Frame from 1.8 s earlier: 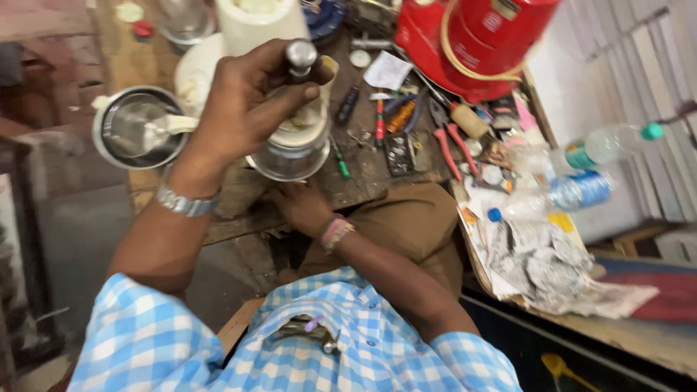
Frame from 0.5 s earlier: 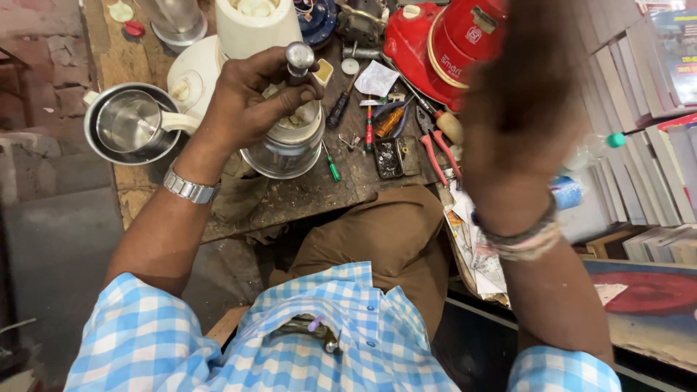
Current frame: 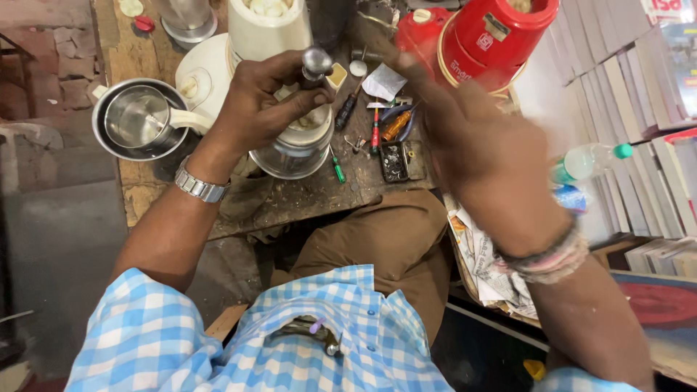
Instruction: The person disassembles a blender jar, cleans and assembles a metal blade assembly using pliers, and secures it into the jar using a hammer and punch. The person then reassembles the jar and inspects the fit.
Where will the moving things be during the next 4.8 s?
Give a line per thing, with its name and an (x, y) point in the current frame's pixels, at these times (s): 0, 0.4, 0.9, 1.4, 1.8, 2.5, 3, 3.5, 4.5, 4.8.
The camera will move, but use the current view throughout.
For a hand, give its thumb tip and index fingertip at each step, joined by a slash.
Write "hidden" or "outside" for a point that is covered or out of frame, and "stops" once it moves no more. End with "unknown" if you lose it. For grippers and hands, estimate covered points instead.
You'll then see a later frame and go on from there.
steel punch: (313, 72) (311, 77) (310, 72) (311, 70) (308, 81) (200, 85) hidden hidden hidden hidden
wooden-handled hammer: (397, 49) (527, 44) (386, 59) (381, 50) (366, 70) (403, 185) (293, 207) (303, 199) stops
plastic water bottle with blue cap: (571, 200) (571, 200) (571, 200) (571, 200) (571, 200) (571, 200) (571, 200) (585, 199) (573, 215) (569, 211)
left hand: (323, 95)/(326, 70) (321, 101)/(325, 78) (321, 95)/(326, 76) (323, 94)/(327, 77) (326, 93)/(328, 75) (244, 117)/(252, 118) (279, 184)/(282, 162) (288, 194)/(293, 177) (338, 224)/(346, 216) (349, 225)/(358, 217)
right hand: (454, 103)/(453, 78) (487, 92)/(515, 49) (436, 113)/(435, 66) (437, 108)/(438, 47) (421, 120)/(420, 54) (424, 198)/(434, 165) (369, 206)/(360, 195) (520, 189)/(518, 186) (507, 216)/(502, 211) (511, 193)/(505, 190)

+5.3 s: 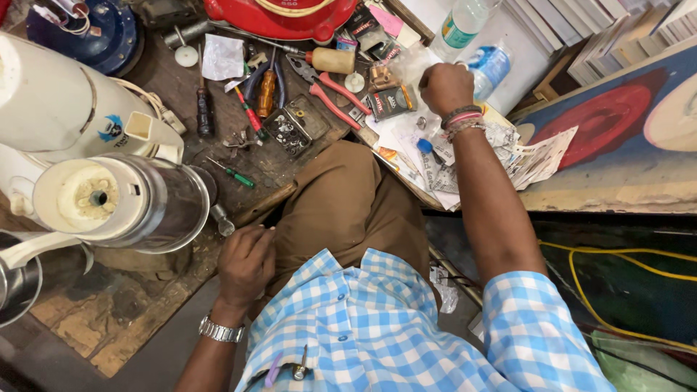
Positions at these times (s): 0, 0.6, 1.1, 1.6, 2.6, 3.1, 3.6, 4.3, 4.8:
small plastic packet with black label: (392, 101) (398, 81) (278, 145) (282, 138) (299, 137) (298, 139) (301, 138) (413, 84) (424, 85)
left hand: (269, 241)/(271, 229) (306, 210)/(298, 193) (261, 158)/(241, 142) (266, 143)/(247, 128) (268, 129)/(237, 100) (262, 128)/(246, 109) (259, 125)/(249, 110) (352, 141)/(337, 116) (280, 223)/(280, 212)
right hand: (428, 88)/(423, 87) (420, 63)/(418, 62) (324, 115)/(321, 101) (333, 115)/(326, 118) (314, 130)/(303, 124) (312, 135)/(298, 126) (314, 137)/(302, 126) (423, 74)/(416, 65) (451, 66)/(444, 54)

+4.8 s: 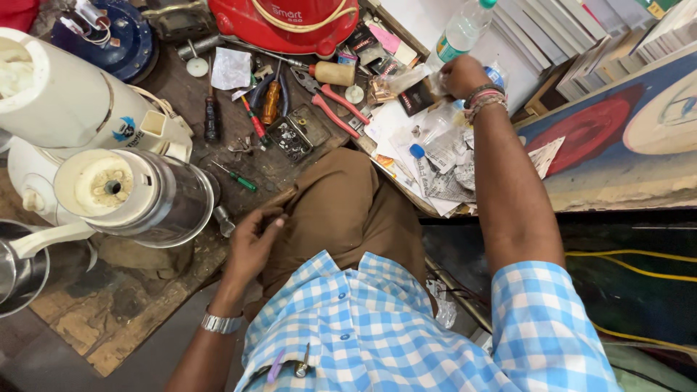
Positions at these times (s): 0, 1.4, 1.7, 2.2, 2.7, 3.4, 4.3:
steel punch: (122, 238) (122, 238) (122, 238) (122, 238) (122, 238) (120, 238) outside
small brass bushing: hidden hidden hidden (124, 145) (77, 200) hidden (86, 201)
left hand: (281, 221)/(281, 211) (239, 233)/(237, 223) (233, 234)/(228, 223) (218, 247)/(213, 235) (179, 248)/(172, 238) (178, 232)/(173, 209) outside
right hand: (444, 78)/(438, 68) (437, 77)/(427, 74) (424, 79)/(420, 70) (150, 152)/(119, 133) (87, 186)/(77, 190) (82, 192)/(83, 185) (265, 213)/(256, 196)

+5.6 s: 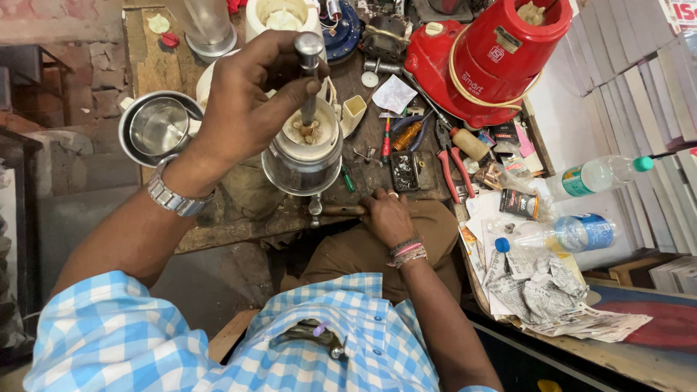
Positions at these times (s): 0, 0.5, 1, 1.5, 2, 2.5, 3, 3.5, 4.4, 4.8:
steel punch: (309, 76) (299, 92) (306, 92) (309, 94) (312, 100) (309, 101) (312, 97) (307, 88) (315, 102) (310, 104)
wooden-handled hammer: (341, 209) (335, 209) (418, 171) (451, 59) (415, 27) (414, 37) (416, 38) (453, 41) (377, 71) (364, 76)
left hand: (316, 84)/(316, 46) (308, 108)/(309, 73) (314, 109)/(318, 65) (313, 114)/(318, 84) (314, 119)/(321, 78) (313, 122)/(321, 80) (316, 118)/(324, 83) (314, 115)/(316, 87) (318, 118)/(322, 92) (322, 121)/(323, 97)
right hand: (364, 217)/(362, 204) (359, 214)/(359, 203) (450, 185)/(447, 182) (473, 122)/(488, 67) (485, 91)/(486, 6) (483, 113)/(483, 40) (500, 126)/(500, 85) (501, 127)/(500, 80) (451, 125)/(444, 84) (415, 125)/(403, 89)

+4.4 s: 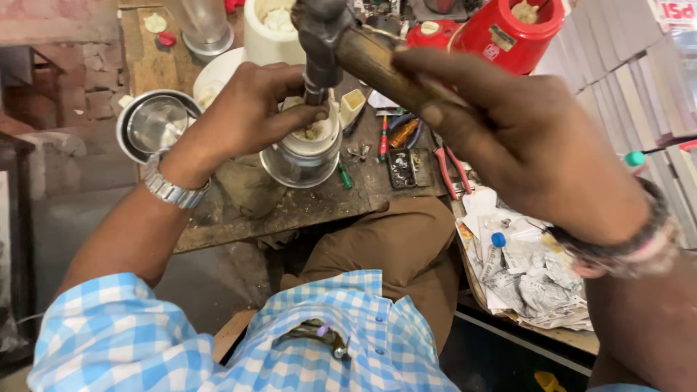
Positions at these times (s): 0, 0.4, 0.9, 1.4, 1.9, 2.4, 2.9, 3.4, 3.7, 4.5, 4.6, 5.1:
wooden-handled hammer: (376, 65) (361, 70) (371, 63) (374, 73) (370, 69) (386, 41) (513, 28) (427, 50) (381, 62) (539, 29) (366, 75) (363, 82)
left hand: (318, 112)/(322, 87) (322, 116)/(323, 92) (322, 119)/(326, 86) (317, 118)/(322, 90) (319, 120)/(315, 97) (319, 116)/(319, 85) (318, 119)/(320, 89) (321, 119)/(318, 93) (319, 124)/(319, 101) stops
right hand: (450, 115)/(442, 76) (414, 116)/(402, 81) (427, 114)/(417, 80) (453, 122)/(439, 72) (455, 132)/(436, 74) (473, 119)/(457, 70) (531, 91)/(516, 41) (525, 84)/(501, 54) (449, 112)/(435, 109) (470, 67)/outside (419, 111)/(396, 71) (417, 107)/(392, 72)

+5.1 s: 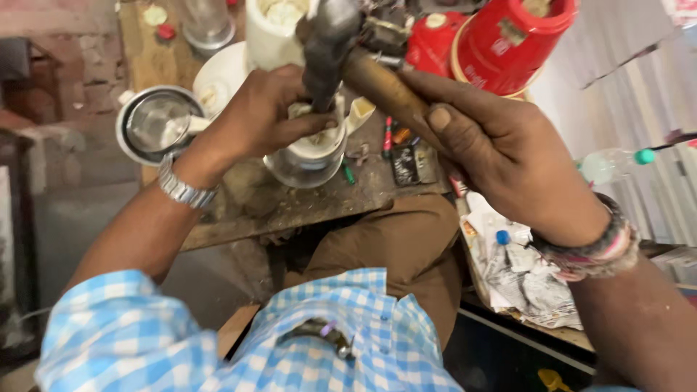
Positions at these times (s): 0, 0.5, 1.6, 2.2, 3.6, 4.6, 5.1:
steel punch: (321, 105) (314, 73) hidden (296, 195) stops
wooden-handled hammer: (379, 85) (513, 75) (357, 203) stops
steel blender jar with cream base: (307, 150) (307, 150) (304, 133) (325, 123) (392, 145) (324, 53) (306, 37)
small brass bushing: hidden (314, 124) hidden hidden (376, 136) (307, 27) (298, 18)
left hand: (326, 126)/(324, 102) (335, 103)/(329, 78) (284, 173)/(280, 164) (295, 152)/(272, 112) (358, 128)/(388, 129) (286, 20)/(323, 18) (277, 20)/(312, 6)
right hand: (436, 112)/(409, 74) (579, 127)/(547, 81) (373, 207)/(367, 192) (369, 151)/(378, 129) (410, 181)/(401, 187) (431, 155)/(437, 147) (478, 142)/(497, 116)

